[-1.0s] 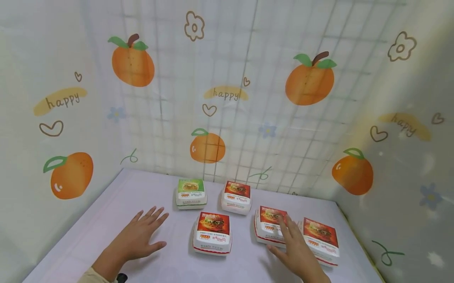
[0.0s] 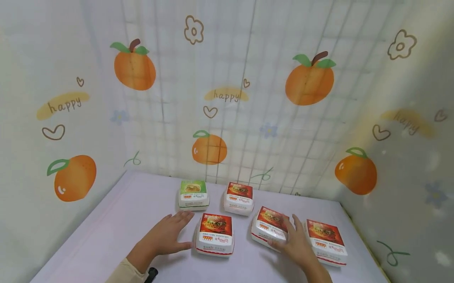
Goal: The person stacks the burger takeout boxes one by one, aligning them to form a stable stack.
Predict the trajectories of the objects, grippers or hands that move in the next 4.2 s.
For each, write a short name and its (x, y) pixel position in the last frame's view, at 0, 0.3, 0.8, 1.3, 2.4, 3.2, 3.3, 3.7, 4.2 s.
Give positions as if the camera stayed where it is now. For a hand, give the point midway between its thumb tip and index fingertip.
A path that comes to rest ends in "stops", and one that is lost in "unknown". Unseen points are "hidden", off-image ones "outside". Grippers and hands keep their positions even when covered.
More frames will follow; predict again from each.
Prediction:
red and white burger box: (270, 226) (270, 227) (266, 226) (266, 225) (265, 220) (250, 217) (248, 216) (237, 217) (230, 217)
right hand: (287, 223) (286, 225) (281, 224) (283, 224) (288, 220) (272, 215) (270, 215) (259, 216) (252, 215)

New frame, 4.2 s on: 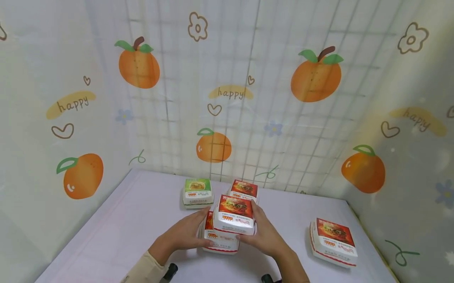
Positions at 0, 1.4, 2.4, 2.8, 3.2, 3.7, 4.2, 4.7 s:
red and white burger box: (235, 215) (225, 218) stops
left hand: (228, 220) (225, 217) (224, 216) (223, 217) (222, 217) (222, 217) (213, 210) (209, 201)
right hand: (257, 213) (248, 215) (249, 217) (250, 218) (250, 218) (250, 219) (251, 215) (253, 211)

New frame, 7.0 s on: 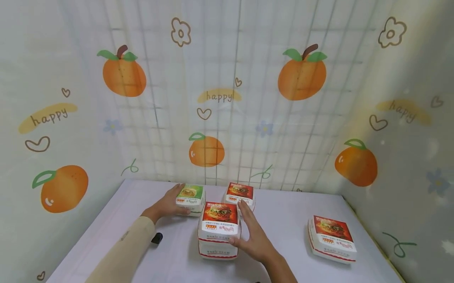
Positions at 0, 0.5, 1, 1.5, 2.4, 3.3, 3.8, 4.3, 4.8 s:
green and white burger box: (191, 199) (193, 198) (194, 198) (191, 200) (185, 191) (195, 179) (202, 183) (209, 190) (217, 194)
left hand: (204, 195) (210, 196) (207, 195) (204, 196) (196, 188) (204, 179) (211, 182) (218, 188) (226, 190)

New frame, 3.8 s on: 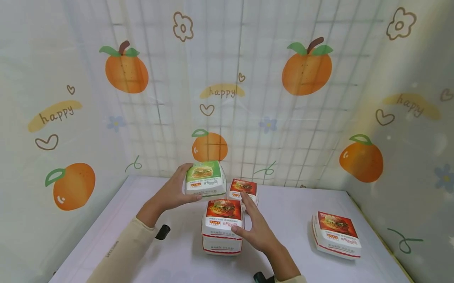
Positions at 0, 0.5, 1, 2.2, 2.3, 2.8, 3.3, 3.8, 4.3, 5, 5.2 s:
green and white burger box: (206, 179) (213, 185) (221, 190) (224, 193) (224, 194) (226, 196) (226, 198) (226, 201) stops
left hand: (214, 178) (222, 183) (229, 186) (229, 188) (228, 189) (229, 191) (227, 194) (228, 198) (228, 198) unknown
right hand: (249, 204) (251, 204) (251, 202) (257, 199) (257, 199) (258, 199) (258, 201) (258, 202) stops

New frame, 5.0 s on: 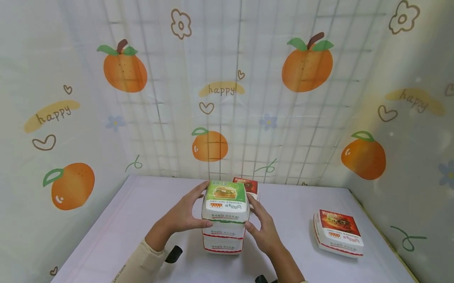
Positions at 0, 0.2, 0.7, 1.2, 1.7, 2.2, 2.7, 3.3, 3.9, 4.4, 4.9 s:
right hand: (258, 203) (258, 203) (259, 204) (258, 203) (257, 202) (256, 202) (257, 203) (269, 199) (269, 195) (265, 189) (262, 188)

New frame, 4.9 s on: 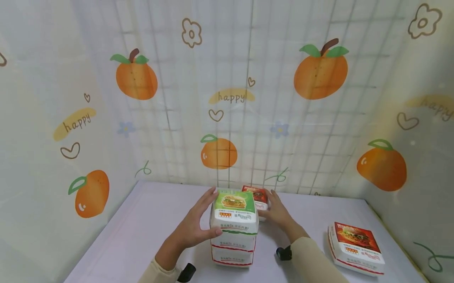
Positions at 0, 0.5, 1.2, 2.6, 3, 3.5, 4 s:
red and white burger box: (258, 200) (258, 200) (256, 199) (265, 197) (271, 191) (270, 182) (268, 174)
right hand: (272, 197) (271, 200) (271, 201) (283, 193) (290, 186) (292, 178) (291, 171)

